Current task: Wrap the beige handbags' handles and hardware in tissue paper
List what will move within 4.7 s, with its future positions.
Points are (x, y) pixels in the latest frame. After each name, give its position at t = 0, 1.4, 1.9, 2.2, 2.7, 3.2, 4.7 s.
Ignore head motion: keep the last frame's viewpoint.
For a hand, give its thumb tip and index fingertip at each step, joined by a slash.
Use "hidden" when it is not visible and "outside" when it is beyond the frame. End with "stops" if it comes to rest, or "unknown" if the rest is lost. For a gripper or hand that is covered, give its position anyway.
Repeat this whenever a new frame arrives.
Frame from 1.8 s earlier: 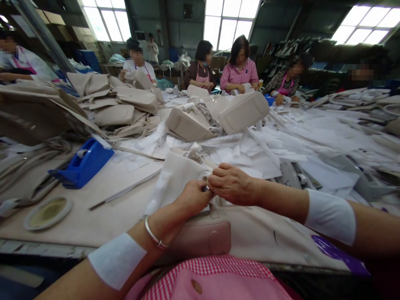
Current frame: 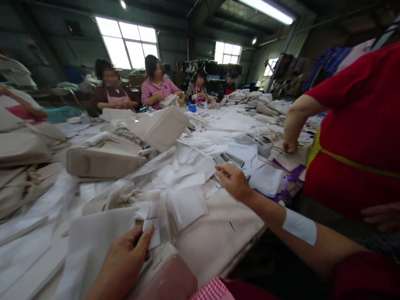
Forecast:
beige handbag with tissue-wrapped straps: (134, 258) (128, 295) (129, 292) (130, 289) (127, 289) (126, 294) outside
left hand: (154, 228)/(155, 233) (156, 233)/(155, 248) (152, 237)/(153, 245) (152, 236)/(153, 241) (148, 232)/(153, 240) (148, 231)/(153, 237) outside/(64, 284)
right hand: (218, 174)/(215, 170) (178, 224)/(184, 232) (150, 231)/(162, 237) (146, 229)/(162, 234) (162, 226)/(163, 226) (146, 230)/(155, 229) (141, 222)/(148, 230)

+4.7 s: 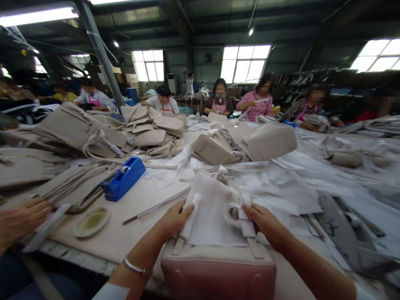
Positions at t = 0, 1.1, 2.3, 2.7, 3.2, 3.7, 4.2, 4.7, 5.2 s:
beige handbag with tissue-wrapped straps: (217, 233) (229, 230) (243, 252) (241, 247) (252, 264) (255, 254) (256, 236) (241, 238) (244, 255)
left hand: (193, 202)/(193, 202) (205, 164)/(205, 166) unknown
right hand: (246, 201)/(243, 210) (216, 177)/(213, 154) (227, 161)/(226, 167) (229, 149)/(228, 154) (204, 203)/(205, 212) (216, 276)/outside (239, 273)/(241, 287) (245, 192)/(238, 197) (232, 204)/(224, 209)

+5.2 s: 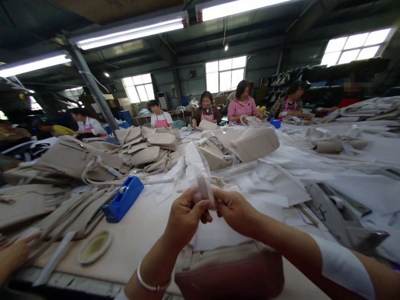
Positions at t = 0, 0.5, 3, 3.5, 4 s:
beige handbag with tissue-wrapped straps: (226, 246) (227, 249) hidden hidden (229, 227)
left hand: (210, 200)/(209, 196) (215, 206)/(211, 204) unknown

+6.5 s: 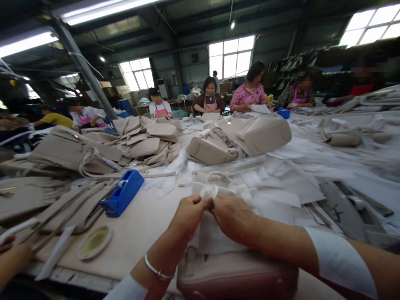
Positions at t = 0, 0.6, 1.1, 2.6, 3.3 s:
left hand: (213, 197)/(212, 207) (204, 215)/(201, 213) (196, 228)/(192, 234) (213, 230)/(213, 232) (215, 230)/(215, 234)
right hand: (211, 209)/(213, 213) (209, 197)/(217, 203) (209, 203)/(217, 209) (208, 219)/(210, 224) (219, 231)/(203, 223)

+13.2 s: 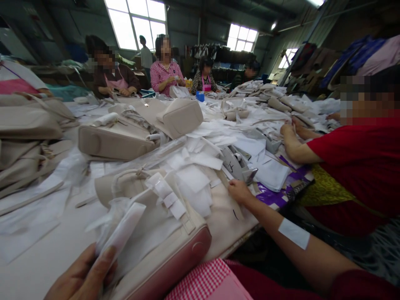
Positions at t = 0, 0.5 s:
right hand: (228, 187)/(227, 189) (218, 183)/(221, 185)

